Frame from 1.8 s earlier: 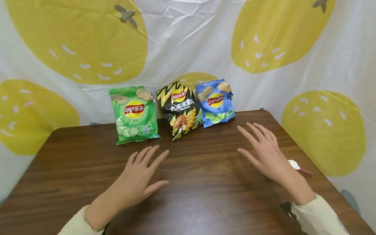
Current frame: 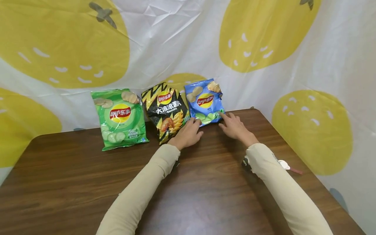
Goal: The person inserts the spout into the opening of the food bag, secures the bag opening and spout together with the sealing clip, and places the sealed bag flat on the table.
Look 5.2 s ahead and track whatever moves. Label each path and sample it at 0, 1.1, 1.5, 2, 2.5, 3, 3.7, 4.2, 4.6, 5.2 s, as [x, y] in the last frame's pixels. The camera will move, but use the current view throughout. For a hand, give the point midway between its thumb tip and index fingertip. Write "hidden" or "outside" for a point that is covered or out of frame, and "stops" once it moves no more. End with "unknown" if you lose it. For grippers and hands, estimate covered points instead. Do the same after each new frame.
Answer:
blue Lay's chip bag: [205, 102] [207, 110] [208, 114] [201, 119] [194, 127] [185, 138] [169, 173] stops
black and yellow chip bag: [166, 111] [157, 111] [154, 113] stops
left hand: [203, 128] [193, 126] [194, 131] [187, 137] [179, 145] [169, 157] [153, 189] [154, 192] [153, 190] [156, 194]
right hand: [219, 119] [222, 125] [225, 128] [221, 132] [216, 141] [209, 153] [199, 184] [196, 189] [202, 181] [247, 156]

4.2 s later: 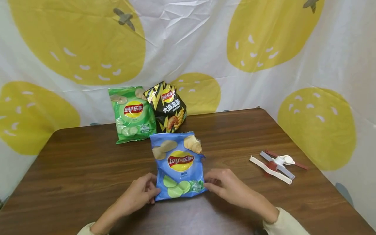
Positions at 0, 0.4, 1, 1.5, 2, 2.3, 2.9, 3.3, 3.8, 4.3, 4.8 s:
white sealing clip: [271, 170] [271, 170] [271, 170] [271, 170] [272, 173] [271, 172] [269, 172] [259, 170] [226, 177] [187, 205] [174, 203]
red capped spout: [271, 166] [271, 166] hidden hidden [267, 166] [267, 167] [267, 167] [260, 166] [231, 175] [198, 204] [185, 199]
left hand: [164, 182] [163, 180] [167, 184] [185, 184] [211, 179] [211, 180] [203, 192] [206, 186] [205, 170] [181, 192] [171, 195]
right hand: [204, 180] [210, 173] [253, 151] [264, 160] [260, 165] [260, 166] [260, 167] [253, 166] [226, 176] [195, 201] [182, 198]

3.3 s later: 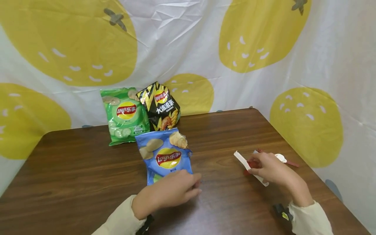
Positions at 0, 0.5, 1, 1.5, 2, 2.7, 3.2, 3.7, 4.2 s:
white sealing clip: [250, 168] [217, 175] [180, 204] [168, 203] [169, 201] [171, 201] [172, 200] [176, 204] [178, 206]
red capped spout: [253, 164] [224, 174] [192, 204] [178, 200] [179, 196] [178, 197] [179, 194] [182, 190] [192, 162]
left hand: [200, 186] [199, 170] [175, 192] [165, 196] [165, 195] [165, 189] [166, 198] [164, 203] [164, 184]
right hand: [246, 165] [220, 176] [189, 201] [176, 198] [176, 194] [178, 192] [180, 190] [183, 186] [195, 158]

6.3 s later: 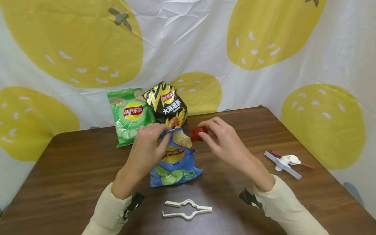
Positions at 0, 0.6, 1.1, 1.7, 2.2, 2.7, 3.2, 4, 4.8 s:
blue Lay's chip bag: [173, 159] [174, 161] [174, 162] [169, 167] [169, 162] [170, 163] [173, 164] [175, 165] [181, 166]
red capped spout: [198, 134] [193, 137] [191, 137] [189, 139] [189, 139] [189, 141] [189, 142] [189, 138] [192, 134]
left hand: [175, 132] [176, 133] [174, 129] [182, 139] [180, 136] [181, 135] [180, 134] [182, 135] [189, 136]
right hand: [201, 130] [194, 136] [192, 133] [188, 139] [186, 141] [185, 141] [185, 143] [186, 139] [189, 135]

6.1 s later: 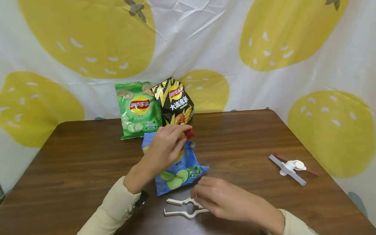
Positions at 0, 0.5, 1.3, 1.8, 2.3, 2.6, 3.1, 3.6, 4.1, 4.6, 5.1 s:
blue Lay's chip bag: [177, 164] [177, 164] [176, 163] [177, 162] [181, 164] [186, 165] [186, 168] [186, 170] [190, 171] [188, 166] [184, 167]
white sealing clip: [189, 208] [192, 207] [198, 194] [205, 148] [189, 142] [190, 139] [190, 141] [191, 141] [194, 139] [194, 137] [191, 140]
red capped spout: [189, 133] [189, 133] [187, 131] [187, 130] [188, 130] [192, 133] [195, 137] [198, 141] [202, 139] [202, 138] [199, 141]
right hand: [195, 194] [199, 209] [206, 198] [210, 155] [196, 147] [198, 147] [198, 147] [196, 141] [199, 139] [201, 136] [198, 139]

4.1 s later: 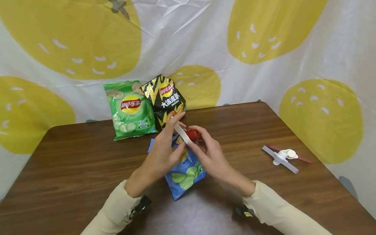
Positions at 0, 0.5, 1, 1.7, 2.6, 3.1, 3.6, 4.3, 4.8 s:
blue Lay's chip bag: [183, 167] [180, 163] [177, 164] [178, 166] [177, 164] [177, 168] [180, 170] [179, 174] [178, 173]
red capped spout: [193, 135] [194, 133] [190, 137] [191, 138] [193, 136] [189, 138] [192, 139] [195, 144] [194, 143]
left hand: [187, 126] [178, 124] [178, 126] [179, 126] [180, 132] [183, 134] [185, 136] [186, 138] [183, 134]
right hand: [191, 135] [192, 132] [189, 135] [189, 137] [190, 137] [189, 136] [190, 139] [188, 143] [187, 144]

